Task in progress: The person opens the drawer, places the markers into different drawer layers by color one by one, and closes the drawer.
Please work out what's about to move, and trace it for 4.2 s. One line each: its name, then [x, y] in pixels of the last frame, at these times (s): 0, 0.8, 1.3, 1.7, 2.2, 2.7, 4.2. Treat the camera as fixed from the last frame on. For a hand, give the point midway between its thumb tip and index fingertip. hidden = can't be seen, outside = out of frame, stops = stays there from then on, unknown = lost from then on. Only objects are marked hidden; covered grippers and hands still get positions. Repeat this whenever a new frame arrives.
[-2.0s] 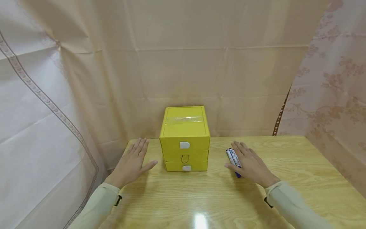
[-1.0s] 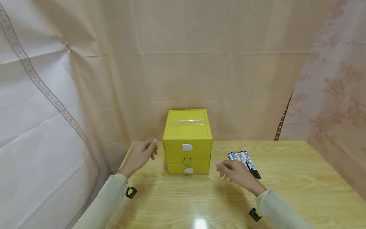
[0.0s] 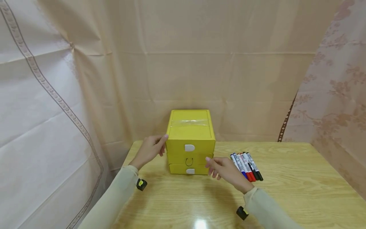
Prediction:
right hand: [207, 163] [200, 158] [195, 155] [194, 151] [191, 150] [190, 149] [191, 154]

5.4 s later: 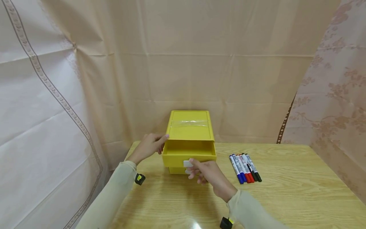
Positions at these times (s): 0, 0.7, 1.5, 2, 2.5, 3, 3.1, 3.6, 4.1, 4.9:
right hand: [189, 164] [189, 171] [190, 176] [201, 185] [211, 182] [224, 179] [227, 177] [245, 174] [260, 173] [259, 177]

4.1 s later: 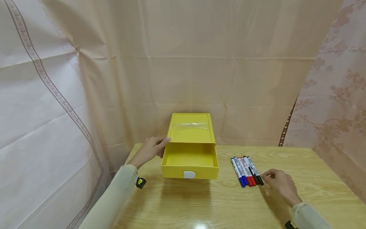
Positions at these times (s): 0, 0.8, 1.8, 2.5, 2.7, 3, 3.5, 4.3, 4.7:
white marker with black cap: [256, 170] [255, 170] [256, 169] [257, 167] [257, 168] [259, 168] [260, 165] [257, 162] [255, 162]
right hand: [262, 176] [261, 180] [264, 182] [266, 182] [267, 182] [269, 181] [269, 178] [267, 175] [265, 174]

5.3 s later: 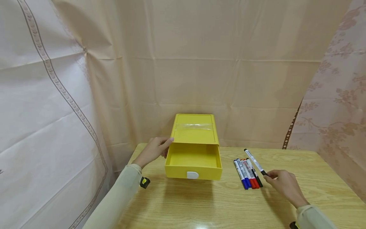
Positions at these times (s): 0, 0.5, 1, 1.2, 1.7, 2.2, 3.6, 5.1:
white marker with black cap: [256, 162] [254, 161] [252, 159] [251, 159] [249, 158] [247, 156] [241, 153] [233, 153]
right hand: [265, 177] [264, 176] [262, 174] [261, 173] [259, 172] [257, 171] [252, 169] [245, 169]

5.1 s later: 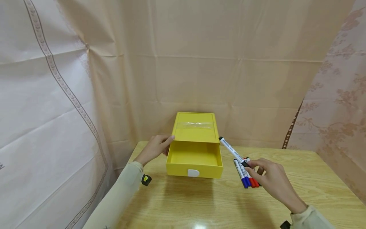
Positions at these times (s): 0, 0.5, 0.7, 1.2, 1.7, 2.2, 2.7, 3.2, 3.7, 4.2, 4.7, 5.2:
white marker with black cap: [234, 152] [231, 151] [230, 151] [224, 150] [220, 149] [215, 149] [209, 150] [205, 153] [208, 164] hidden hidden hidden
right hand: [246, 168] [244, 166] [242, 166] [238, 165] [234, 163] [229, 162] [225, 161] [221, 162] [219, 164] [218, 163] [226, 161] [240, 160]

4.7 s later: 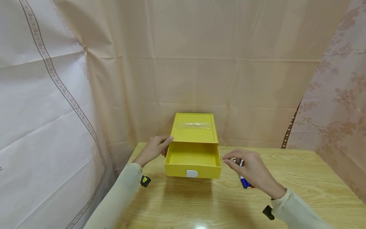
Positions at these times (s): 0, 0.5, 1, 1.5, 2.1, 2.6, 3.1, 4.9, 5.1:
right hand: [224, 161] [238, 161] [250, 166] [256, 170] [259, 175] [258, 180] [257, 181] [263, 184] [264, 184]

